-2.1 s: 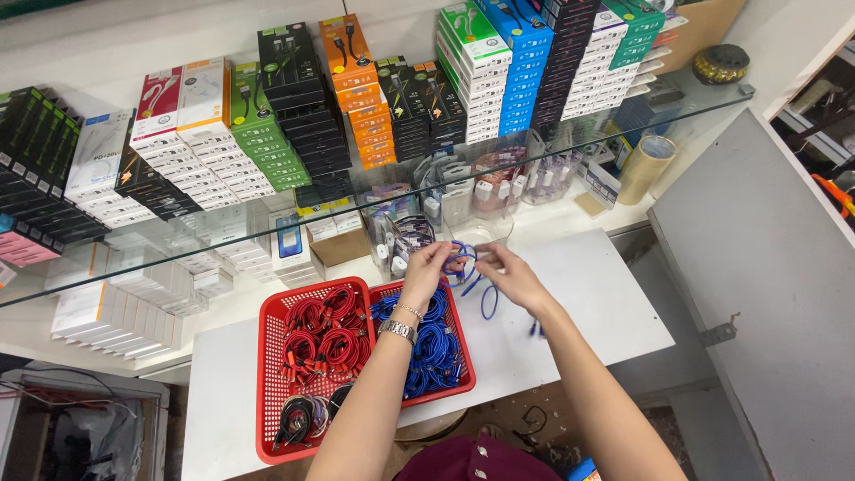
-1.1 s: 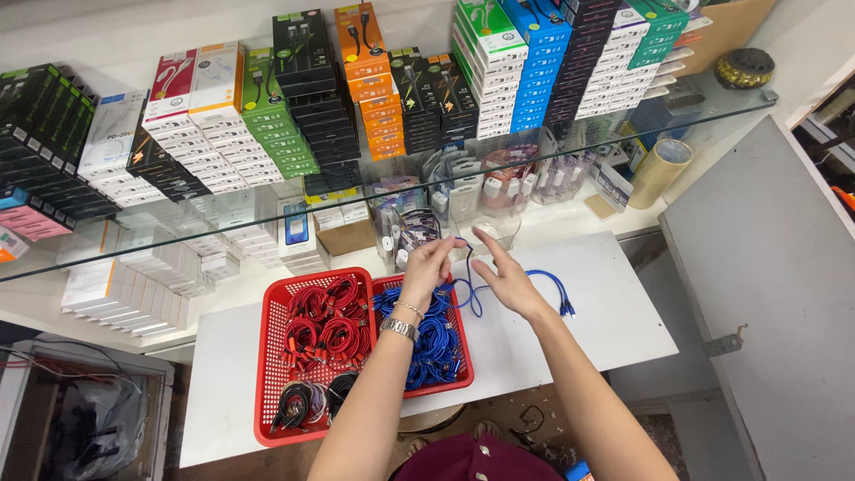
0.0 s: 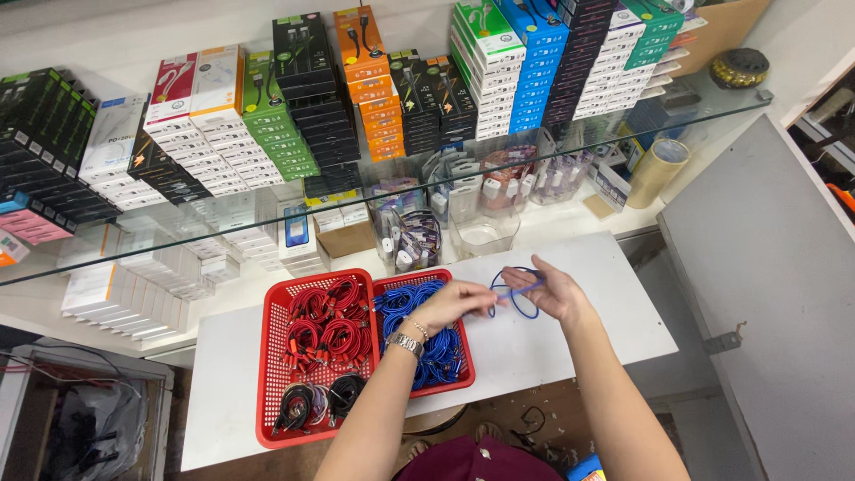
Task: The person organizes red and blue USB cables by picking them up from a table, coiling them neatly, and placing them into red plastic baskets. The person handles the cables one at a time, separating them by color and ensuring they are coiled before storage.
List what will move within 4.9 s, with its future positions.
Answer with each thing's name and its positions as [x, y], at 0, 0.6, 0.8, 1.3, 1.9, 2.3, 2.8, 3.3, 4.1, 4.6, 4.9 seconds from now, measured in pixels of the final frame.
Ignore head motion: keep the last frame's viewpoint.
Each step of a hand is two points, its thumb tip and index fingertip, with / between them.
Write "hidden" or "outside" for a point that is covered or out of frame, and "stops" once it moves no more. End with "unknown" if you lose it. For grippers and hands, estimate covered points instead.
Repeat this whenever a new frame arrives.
blue braided USB cable: [513, 290] [510, 262] [504, 248] [497, 265] [496, 278] [490, 279] [504, 251] [500, 256] [487, 231] [469, 272] [444, 270]
left hand: [490, 294]/[498, 298] [451, 253]/[460, 257] [454, 248]/[462, 252] [459, 248]/[460, 269] [476, 256]/[482, 268] [478, 263]/[471, 280] [466, 262]/[468, 281] [458, 265]/[463, 282] [351, 227]/[361, 224] [448, 233]/[462, 234] [444, 237]/[455, 234]
right hand: [539, 257]/[519, 269] [569, 224]/[558, 225] [548, 240]/[547, 226] [538, 243]/[530, 245] [522, 241]/[518, 243] [522, 230]/[519, 231] [537, 234]/[539, 204] [521, 237]/[520, 234] [596, 240]/[594, 233] [467, 271]/[457, 273] [453, 303]/[443, 306]

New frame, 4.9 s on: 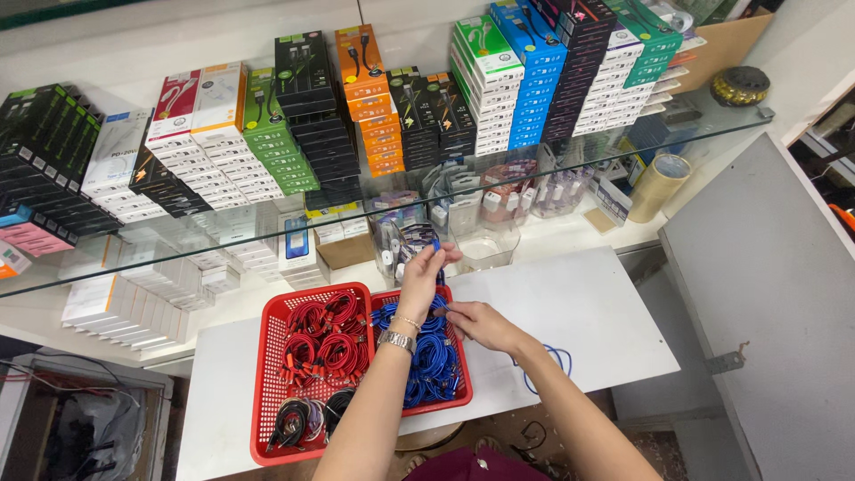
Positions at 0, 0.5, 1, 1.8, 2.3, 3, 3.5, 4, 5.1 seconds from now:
blue braided USB cable: [442, 283] [500, 289] [443, 279] [443, 266] [440, 272] [467, 302] [431, 267] [474, 282] [454, 291]
left hand: [442, 251]/[453, 247] [472, 293]/[476, 309] [442, 256]/[439, 260] [391, 271]/[384, 274] [374, 264]/[374, 272] [459, 268]/[463, 278] [446, 256]/[452, 259] [459, 261]/[465, 276] [450, 284]/[446, 301]
right hand: [451, 316]/[440, 319] [527, 260]/[525, 263] [479, 299]/[471, 304] [550, 273]/[542, 277] [563, 287]/[562, 285] [474, 276]/[465, 278] [453, 320]/[446, 324] [501, 280]/[490, 282] [544, 290]/[542, 292]

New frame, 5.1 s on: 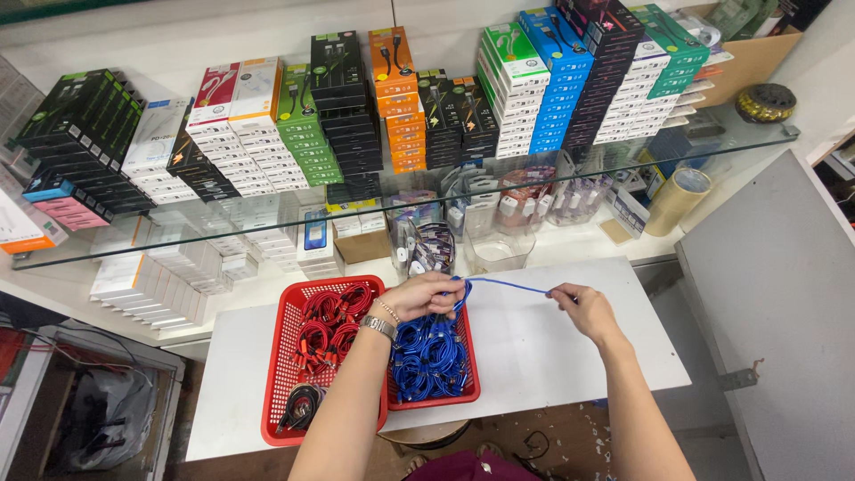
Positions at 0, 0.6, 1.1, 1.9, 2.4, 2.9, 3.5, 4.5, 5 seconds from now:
blue braided USB cable: [464, 290] [447, 251] [476, 298] [458, 270] [460, 262] [479, 279] [502, 276] [422, 321] [423, 318]
left hand: [461, 281]/[456, 298] [464, 254]/[463, 256] [490, 294]/[482, 312] [457, 245]/[456, 244] [472, 264]/[475, 257] [484, 274]/[492, 282] [500, 290]/[503, 262] [402, 309]/[405, 307] [405, 325]/[402, 318]
right hand: [553, 294]/[551, 296] [468, 329]/[462, 337] [519, 289]/[515, 291] [467, 299]/[469, 288] [476, 286]/[478, 275] [487, 280]/[496, 250] [504, 270]/[509, 270] [432, 318]/[430, 307] [442, 306]/[445, 294]

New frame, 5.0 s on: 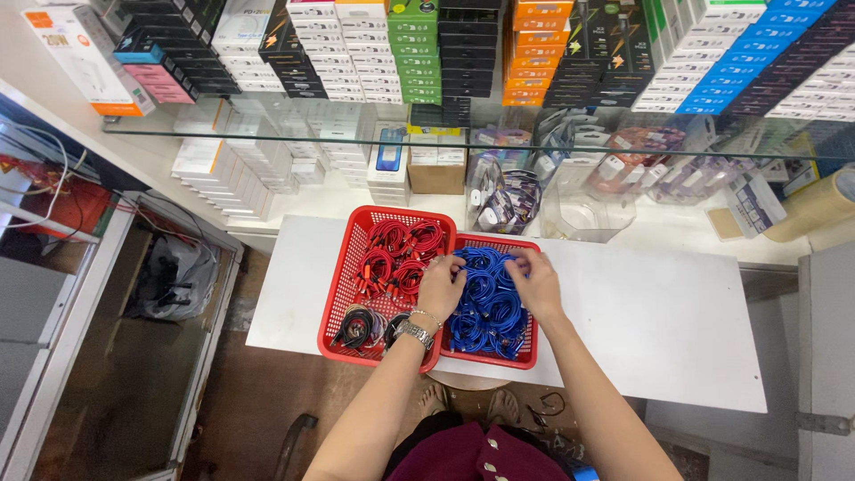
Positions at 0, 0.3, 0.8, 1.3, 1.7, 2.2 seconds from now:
small red basket of blue cables: [489, 301] [490, 299] [542, 297] stops
large red basket of red and black cables: [389, 287] [389, 287] [389, 287] [389, 287] [383, 289] [423, 282]
left hand: [464, 273]/[462, 264] [468, 272]/[457, 255] [531, 284]/[518, 259] [427, 248]/[411, 233] [359, 258]/[335, 253] [402, 257]/[388, 247]
right hand: [507, 264]/[513, 251] [530, 299]/[538, 282] [582, 295]/[587, 278] [478, 264]/[477, 254] [438, 274]/[440, 264] [475, 265]/[491, 248]

